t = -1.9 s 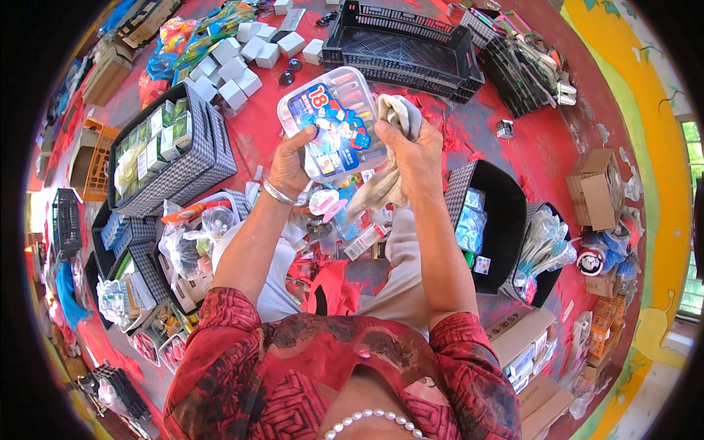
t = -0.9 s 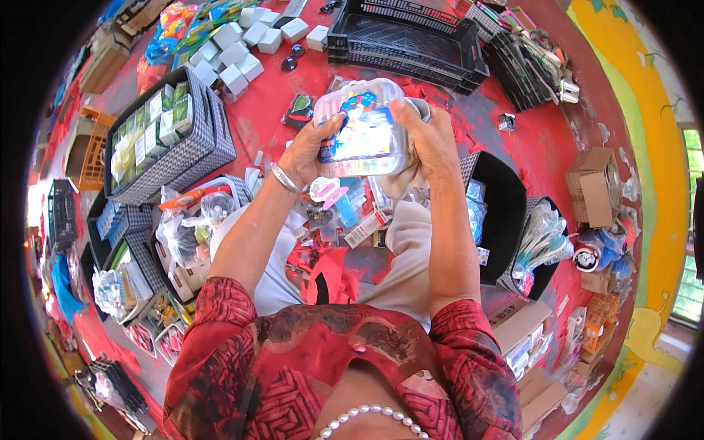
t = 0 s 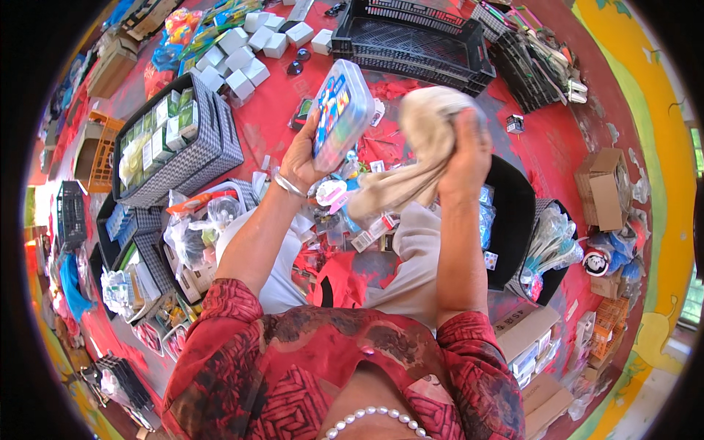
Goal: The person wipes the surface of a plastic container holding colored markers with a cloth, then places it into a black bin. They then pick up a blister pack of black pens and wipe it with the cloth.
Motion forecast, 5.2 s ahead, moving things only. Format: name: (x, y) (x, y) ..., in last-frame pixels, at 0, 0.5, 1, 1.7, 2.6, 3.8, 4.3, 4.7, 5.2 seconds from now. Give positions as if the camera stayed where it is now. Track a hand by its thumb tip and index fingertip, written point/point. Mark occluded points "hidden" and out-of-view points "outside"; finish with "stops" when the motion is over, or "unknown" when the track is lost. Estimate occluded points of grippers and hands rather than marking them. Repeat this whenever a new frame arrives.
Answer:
clear plastic marker case with blue label: (342, 114) (334, 104) (351, 113) (330, 123) (335, 115) (359, 151) (333, 131) (319, 108) (381, 133)
beige cloth: (420, 143) (318, 165) (404, 109) (362, 88) (335, 119) (410, 176) (390, 130) (359, 169) (379, 186)
left hand: (317, 110)/(343, 109) (316, 110)/(340, 113) (323, 111)/(342, 112) (343, 122)/(340, 129) (318, 112)/(334, 103) (330, 114)/(349, 119) (307, 117)/(313, 112) (294, 103)/(316, 99) (352, 118)/(372, 126)
right hand: (457, 109)/(439, 101) (331, 183)/(318, 167) (432, 57)/(431, 52) outside (363, 120)/(368, 95) (386, 128)/(384, 131) (378, 103)/(383, 97) (354, 118)/(352, 124) (409, 117)/(392, 102)

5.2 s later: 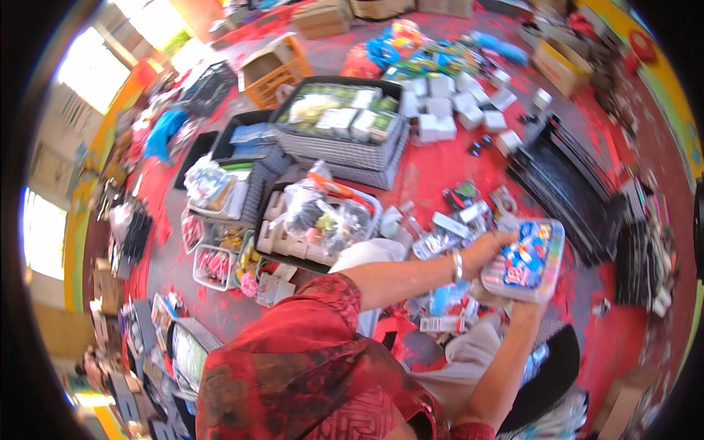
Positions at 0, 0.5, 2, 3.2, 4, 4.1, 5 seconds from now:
clear plastic marker case with blue label: (525, 260) (513, 226) (536, 380) (514, 370) (508, 359) (507, 358) (517, 358)
beige cloth: (495, 297) (534, 256) (458, 259) (450, 264) (444, 269) (445, 269) (451, 274)
left hand: (516, 235)/(522, 250) (497, 222)/(495, 219) (470, 224)/(471, 229) (464, 232)/(464, 234) (458, 241)/(458, 241) (459, 242)/(458, 242) (467, 247)/(465, 246)
right hand: (552, 262)/(544, 241) (515, 264)/(515, 252) (531, 387)/(533, 390) (511, 382)/(513, 383) (515, 366)/(510, 371) (514, 364)/(509, 369) (505, 348)/(527, 361)

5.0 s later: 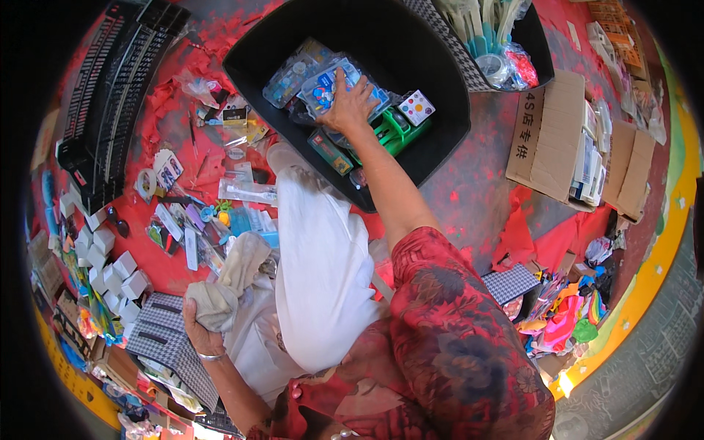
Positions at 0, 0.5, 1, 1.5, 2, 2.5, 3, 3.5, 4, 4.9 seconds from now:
clear plastic marker case with blue label: (337, 92) (343, 93) (384, 54) (374, 56) (375, 56) (388, 48) (379, 54) (270, 44) (259, 57) (333, 127)
right hand: (319, 121)/(343, 71) (344, 119)/(357, 62) (389, 79)/(392, 27) (372, 76)/(386, 41) (388, 64)/(411, 45) (405, 59)/(417, 56) (395, 72)/(407, 67) (317, 40)/(313, 20) (298, 45)/(293, 31) (300, 80)/(327, 35)

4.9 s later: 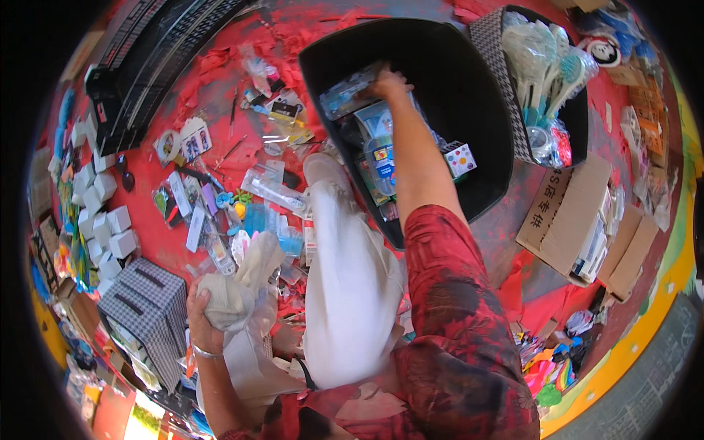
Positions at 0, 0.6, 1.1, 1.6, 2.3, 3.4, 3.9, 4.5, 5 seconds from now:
clear plastic marker case with blue label: (383, 165) (383, 165) (383, 165) (383, 165) (383, 165) (395, 164) (403, 145) (347, 87) (347, 91)
flat light-blue stationery pack: (352, 90) (414, 70) (443, 112) (444, 117) (438, 112) (443, 115) stops
right hand: (358, 97)/(394, 61) (428, 83)/(432, 78) (454, 121)/(456, 132) (418, 96)/(431, 71) (431, 147)/(454, 105) (400, 164)/(420, 154) (427, 133)/(428, 133) (365, 70)/(376, 63) (361, 81)/(389, 64)

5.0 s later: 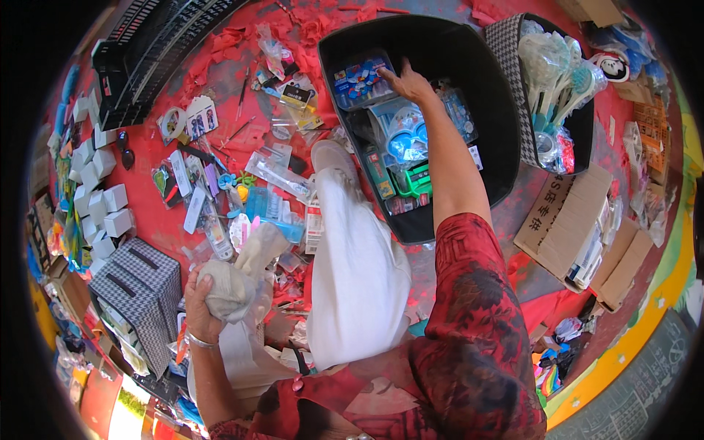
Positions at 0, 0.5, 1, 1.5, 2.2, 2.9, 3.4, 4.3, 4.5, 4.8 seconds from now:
beige cloth: (235, 280) (236, 279) (237, 278) (240, 278) (176, 288) (126, 332) (156, 187) (224, 232) (203, 249) (186, 231)
blister pack of black pens: (217, 234) (217, 234) (217, 234) (217, 234) (217, 234) (217, 234) (217, 234) (228, 211) (230, 211) (228, 243)
left hand: (208, 278)/(208, 263) (207, 278)/(208, 264) (209, 278)/(210, 264) (213, 278)/(212, 265) (143, 287)/(152, 263) (95, 330)/(93, 312) (151, 274)/(157, 261) (245, 215)/(244, 218) (239, 216)/(244, 216) (242, 254)/(239, 238)
right hand: (376, 72)/(404, 58) (380, 90)/(392, 79) (382, 74)/(394, 73) (364, 78)/(362, 60) (263, 138)/(245, 100) (119, 340)/(92, 320) (111, 154)/(111, 135) (196, 235)/(210, 179) (163, 232)/(159, 192) (144, 204)/(141, 177)

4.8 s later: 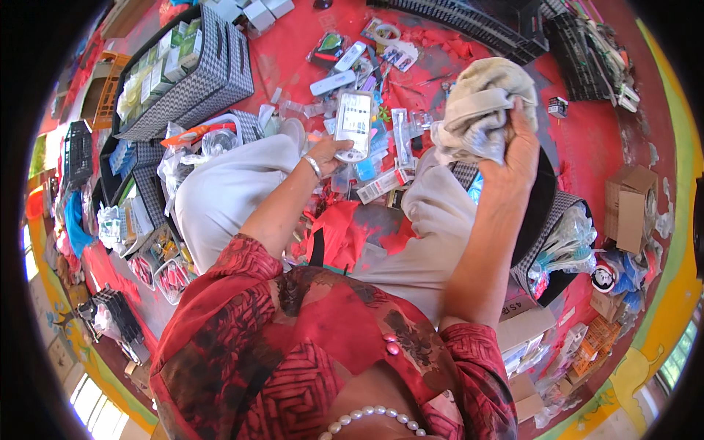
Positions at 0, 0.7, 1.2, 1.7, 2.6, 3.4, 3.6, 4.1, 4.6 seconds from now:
beige cloth: (484, 112) (485, 96) (474, 88) (462, 26) (492, 101) (513, 89) (522, 104) (466, 110) (452, 116)
blister pack of black pens: (353, 125) (371, 28) (389, 31) (408, 77) (382, 52) (405, 103) (398, 83) (407, 80) (409, 79)
left hand: (354, 142)/(356, 132) (352, 66)/(357, 38) (360, 73)/(367, 42) (383, 85)/(401, 69) (348, 61)/(366, 50) (373, 96)/(395, 85) (351, 62)/(387, 72) (366, 91)/(390, 74) (379, 99)/(376, 55)
right hand: (516, 100)/(509, 88) (505, 84)/(504, 74) (496, 76)/(494, 63) (454, 60)/(474, 29) (518, 87)/(515, 74) (527, 68)/(542, 65) (537, 85)/(539, 75) (529, 65)/(479, 49) (462, 63)/(462, 52)

